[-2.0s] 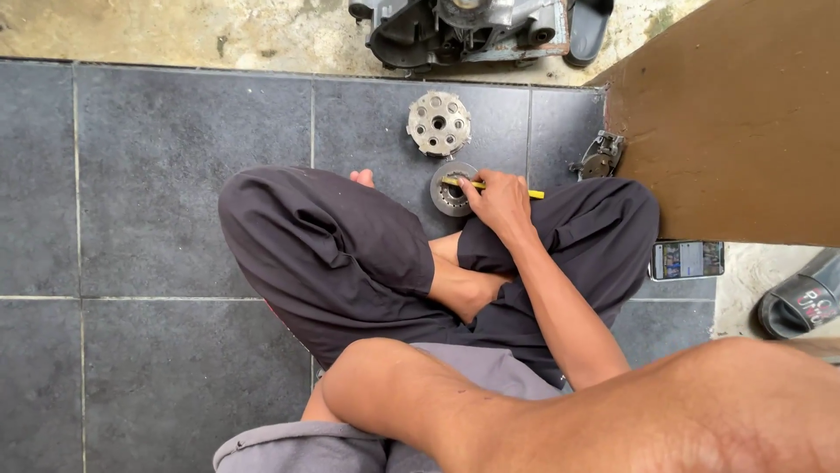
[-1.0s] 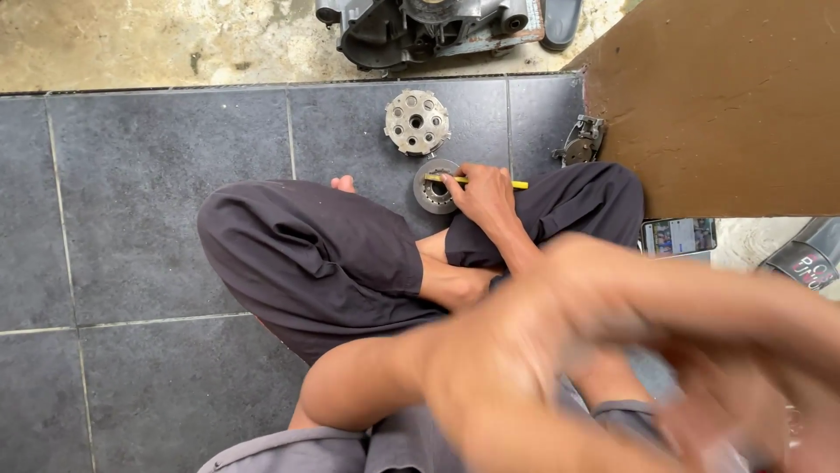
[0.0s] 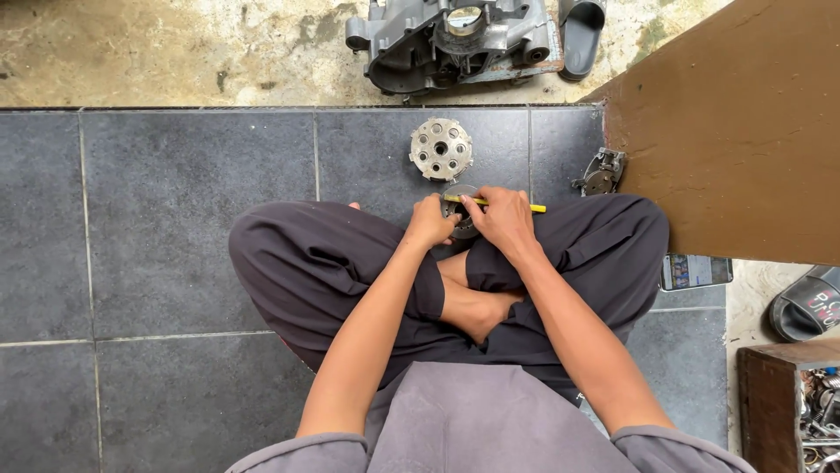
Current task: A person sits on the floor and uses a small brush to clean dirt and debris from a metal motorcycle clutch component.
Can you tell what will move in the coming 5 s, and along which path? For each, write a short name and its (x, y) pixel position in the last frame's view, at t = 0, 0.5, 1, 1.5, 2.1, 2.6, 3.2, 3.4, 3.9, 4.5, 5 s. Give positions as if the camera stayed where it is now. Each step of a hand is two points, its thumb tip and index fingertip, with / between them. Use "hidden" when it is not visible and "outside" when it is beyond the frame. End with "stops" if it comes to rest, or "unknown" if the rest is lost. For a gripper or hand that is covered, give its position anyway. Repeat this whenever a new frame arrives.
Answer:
small yellow-handled brush: (491, 204) (492, 206) (488, 205) (485, 202) (492, 200) (488, 197) (475, 190) (480, 184) (477, 188) (482, 208) (463, 228)
round dark metal clutch disc with gear center: (461, 210) (458, 209) (457, 207) (457, 205) (457, 205) (455, 203) (444, 197) (446, 198) (435, 190) (427, 194) (425, 195)
left hand: (455, 217)/(437, 204) (452, 211)/(438, 198) (457, 219)/(437, 194) (457, 219)/(438, 193) (458, 220)/(441, 190) (447, 203)/(445, 198) (425, 171)/(427, 184) (402, 167)/(430, 175) (400, 170)/(424, 169) (398, 176)/(424, 176) (398, 176)/(422, 179)
right hand: (466, 198)/(475, 201) (465, 200)/(475, 204) (462, 200)/(472, 204) (461, 199)/(470, 203) (461, 197)/(472, 199) (460, 199)/(474, 191) (455, 195)/(461, 202) (461, 183)/(463, 197) (451, 200)/(466, 187) (466, 204)/(467, 202) (460, 222)/(457, 217)

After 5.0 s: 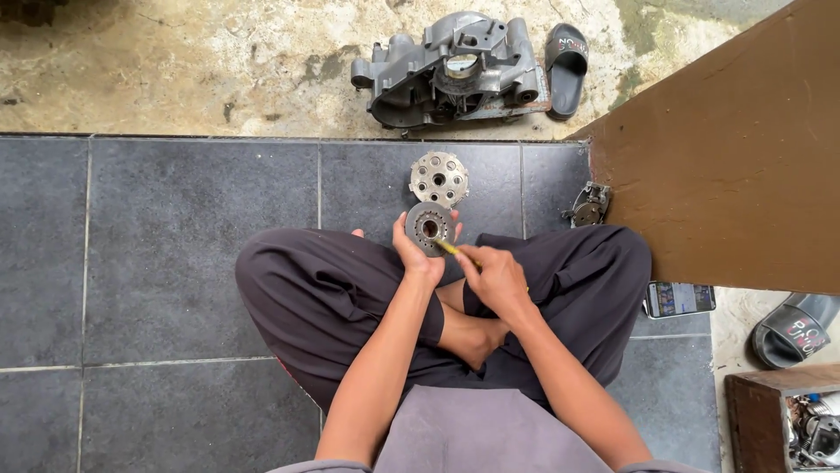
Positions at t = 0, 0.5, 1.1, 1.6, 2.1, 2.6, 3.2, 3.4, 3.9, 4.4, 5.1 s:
small yellow-handled brush: (465, 260) (478, 254) (474, 260) (471, 267) (454, 262) (459, 270) (487, 247) (476, 258) (479, 237) (456, 243) (474, 266)
round dark metal clutch disc with gear center: (429, 229) (432, 232) (434, 234) (437, 235) (442, 233) (438, 230) (444, 235) (444, 230) (451, 233) (450, 233) (441, 234)
left hand: (401, 208)/(424, 210) (406, 208)/(429, 211) (409, 210)/(436, 211) (413, 211)/(438, 212) (416, 209)/(440, 214) (409, 208)/(432, 211) (424, 209)/(440, 214) (420, 209)/(435, 217) (425, 212)/(442, 217) (430, 207)/(445, 209) (416, 208)/(439, 213)
right hand: (463, 254)/(459, 249) (469, 251)/(467, 246) (465, 260)/(464, 254) (463, 260)/(461, 254) (445, 259)/(445, 252) (452, 264)/(452, 257) (478, 238)/(479, 233) (468, 255)/(469, 249) (474, 233)/(472, 227) (451, 238)/(450, 232) (467, 257)/(466, 253)

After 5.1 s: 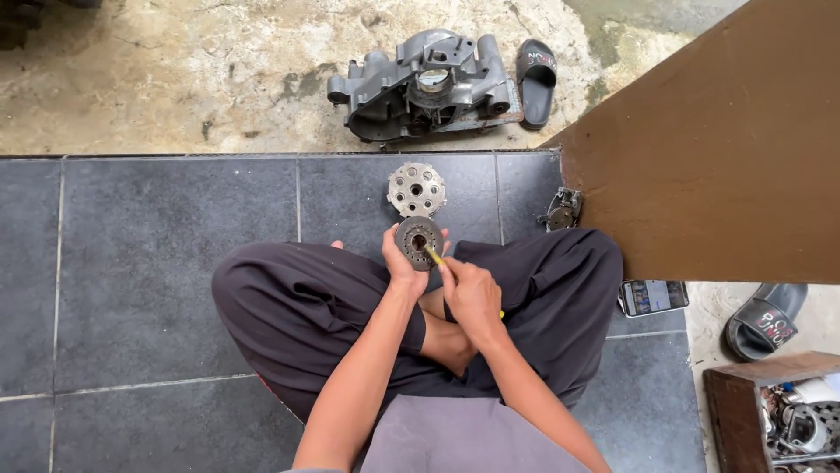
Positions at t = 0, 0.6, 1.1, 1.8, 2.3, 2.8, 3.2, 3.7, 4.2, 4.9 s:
small yellow-handled brush: (451, 275) (438, 268) (439, 267) (443, 271) (443, 257) (446, 254) (445, 257) (457, 259) (459, 240) (451, 266)
round dark metal clutch disc with gear center: (419, 243) (426, 247) (432, 254) (435, 242) (429, 237) (431, 234) (432, 233) (425, 231) (438, 234) (429, 231)
left hand: (393, 218)/(416, 222) (404, 221)/(425, 225) (413, 228)/(427, 232) (407, 219)/(433, 222) (412, 209)/(429, 213) (407, 208)/(426, 214) (406, 208)/(427, 214) (401, 208)/(417, 218) (415, 213)/(424, 221) (407, 209)/(422, 216)
right hand: (444, 266)/(444, 261) (427, 265)/(428, 256) (430, 262)/(429, 255) (430, 265)/(432, 257) (432, 247)/(432, 238) (433, 244)/(434, 238) (433, 251)/(436, 244) (448, 254)/(451, 248) (450, 231)/(453, 226) (443, 261)/(447, 256)

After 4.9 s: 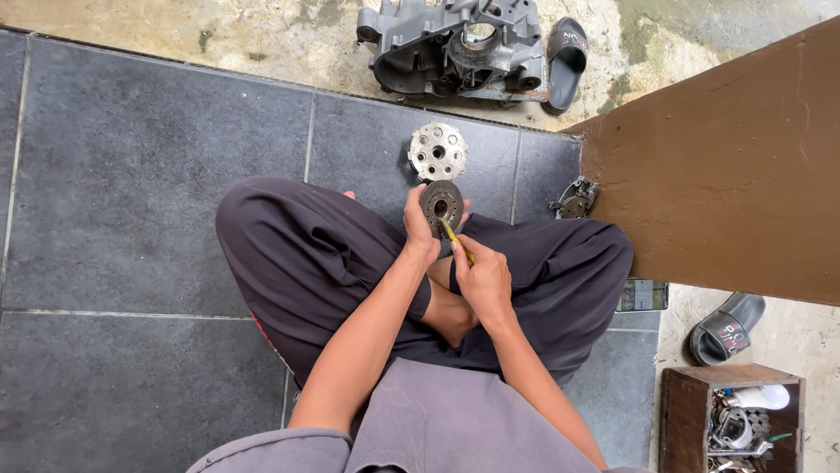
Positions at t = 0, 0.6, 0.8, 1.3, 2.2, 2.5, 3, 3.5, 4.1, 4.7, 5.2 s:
small yellow-handled brush: (463, 250) (468, 246) (459, 253) (457, 238) (454, 234) (450, 238) (445, 243) (454, 246) (450, 220) stops
right hand: (458, 243)/(459, 238) (462, 241)/(461, 236) (453, 246)/(453, 240) (453, 232)/(453, 232) (449, 229)/(447, 238) (447, 234)/(446, 241) (439, 239)/(440, 246) (445, 242)/(446, 248) (441, 212)/(442, 220) (438, 219)/(440, 227) (436, 219)/(440, 224)

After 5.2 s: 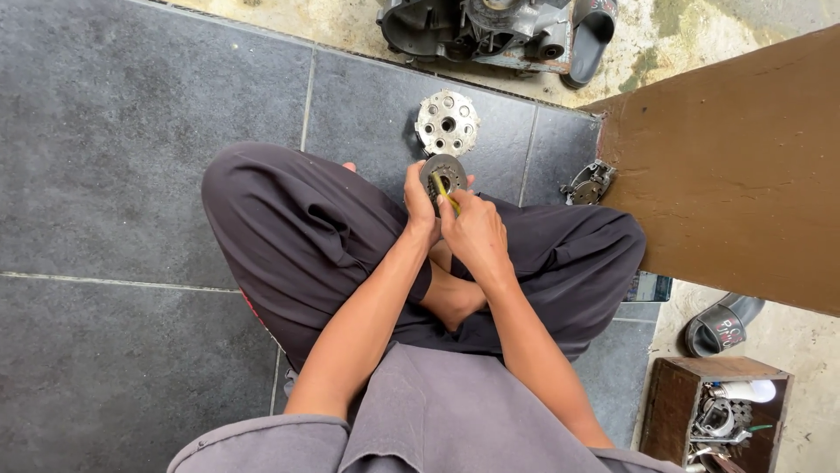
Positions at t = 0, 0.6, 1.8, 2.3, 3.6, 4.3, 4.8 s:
small yellow-handled brush: (457, 206) (467, 196) (471, 213) (472, 214) (471, 212) (468, 218) (464, 223)
right hand: (445, 200)/(449, 205) (460, 187)/(457, 197) (467, 208)/(465, 218) (469, 207)/(468, 216) (467, 210)/(465, 219) (460, 217)/(463, 226) (457, 218)/(458, 226)

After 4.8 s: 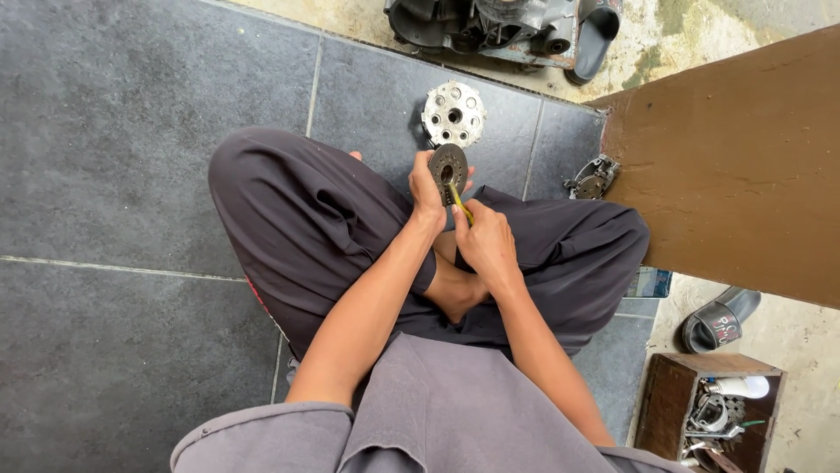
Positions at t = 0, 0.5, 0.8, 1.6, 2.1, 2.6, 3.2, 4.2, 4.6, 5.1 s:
small yellow-handled brush: (467, 214) (468, 209) (469, 209) (471, 209) (475, 202) (465, 195) (455, 218) (462, 209) (459, 216) (473, 209)
right hand: (461, 209)/(461, 218) (463, 204)/(463, 214) (462, 204)/(463, 215) (465, 201)/(460, 216) (472, 184)/(467, 207) (464, 187)/(462, 205) (451, 210)/(453, 230) (456, 202)/(458, 220) (453, 210)/(456, 224) (466, 208)/(468, 219)

